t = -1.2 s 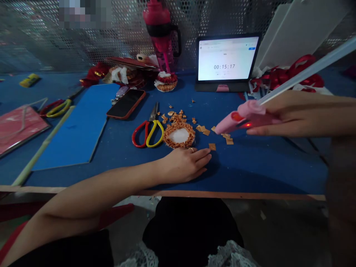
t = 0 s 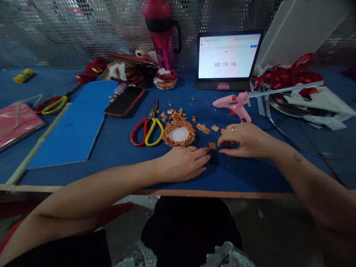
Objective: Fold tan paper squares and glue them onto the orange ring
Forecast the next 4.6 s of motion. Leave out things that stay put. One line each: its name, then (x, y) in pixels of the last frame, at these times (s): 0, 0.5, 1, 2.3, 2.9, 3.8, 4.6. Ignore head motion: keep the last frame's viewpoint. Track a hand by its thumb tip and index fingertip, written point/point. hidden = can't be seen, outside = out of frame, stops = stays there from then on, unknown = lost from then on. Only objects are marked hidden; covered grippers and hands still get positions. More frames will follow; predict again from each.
left hand: (205, 169)/(211, 157) (205, 169)/(211, 156) (205, 165)/(209, 156) (202, 155)/(202, 153) stops
right hand: (223, 149)/(221, 147) (219, 148)/(216, 146) (219, 147)/(215, 145) (218, 146)/(216, 143) (214, 151)/(210, 148) stops

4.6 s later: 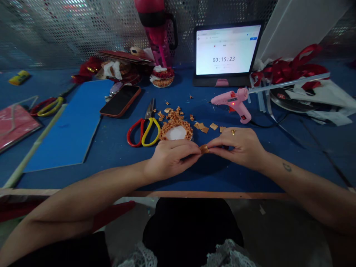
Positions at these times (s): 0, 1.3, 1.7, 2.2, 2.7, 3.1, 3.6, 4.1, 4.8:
left hand: (200, 154)/(202, 154) (197, 154)/(204, 151) (194, 156)/(204, 155) (196, 153)/(204, 152) (199, 152)/(199, 149) (197, 154)/(201, 154) (198, 157)/(199, 160) (197, 155)/(201, 157) (196, 159)/(196, 163)
right hand: (211, 151)/(208, 148) (211, 153)/(208, 153) (209, 155)/(208, 156) (208, 154)/(207, 155) (209, 151)/(207, 152) (209, 153)/(207, 155) (209, 157)/(206, 159) (209, 155)/(207, 158) (207, 160)/(206, 162)

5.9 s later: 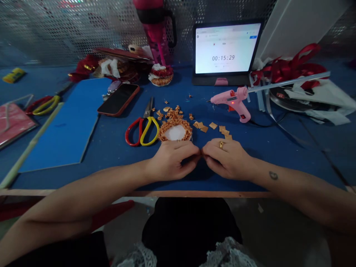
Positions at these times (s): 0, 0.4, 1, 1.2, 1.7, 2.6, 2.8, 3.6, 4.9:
tan paper square: (204, 129) (204, 129) (204, 129) (204, 129) (204, 129) (204, 132) (207, 143) stops
left hand: (196, 156)/(198, 158) (196, 161)/(196, 165) (197, 149)/(199, 148) (184, 127)/(186, 123) (170, 104)/(172, 98) (203, 182)/(211, 176) (202, 171)/(209, 158) (203, 176)/(206, 160) (203, 174)/(206, 160)
right hand: (207, 158)/(204, 158) (207, 161)/(205, 162) (210, 151)/(206, 148) (220, 134)/(215, 134) (221, 129)/(217, 128) (209, 134)/(208, 131) (213, 145)/(211, 144) (249, 108)/(258, 114) unknown

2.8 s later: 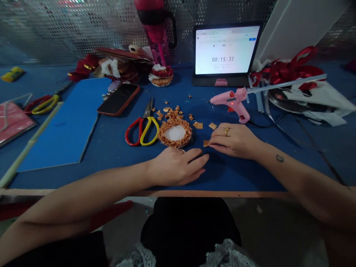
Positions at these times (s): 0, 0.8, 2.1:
right hand: (212, 145)/(211, 144) (248, 109)/(256, 115) unknown

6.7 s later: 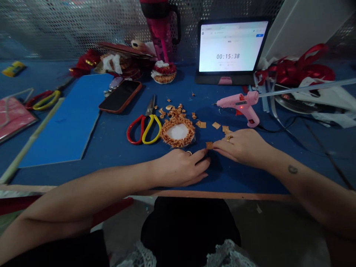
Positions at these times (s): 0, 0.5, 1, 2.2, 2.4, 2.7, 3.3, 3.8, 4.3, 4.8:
tan paper square: (210, 145) (210, 145) (210, 146) (206, 151) (206, 151) (207, 149) (209, 151) (208, 152) stops
left hand: (206, 174)/(208, 160) (206, 174)/(208, 160) (206, 174)/(209, 160) (202, 157)/(205, 154) (202, 158)/(205, 153) (201, 157)/(204, 154) (203, 159)/(205, 156) (202, 158)/(204, 156) (201, 157)/(205, 154) (200, 156)/(206, 154)
right hand: (218, 147)/(214, 145) (219, 146)/(215, 144) (218, 146)/(215, 145) (223, 156)/(216, 155) (223, 156)/(217, 156) (224, 154)/(220, 153) (214, 154)/(211, 149) (214, 153)/(211, 152) stops

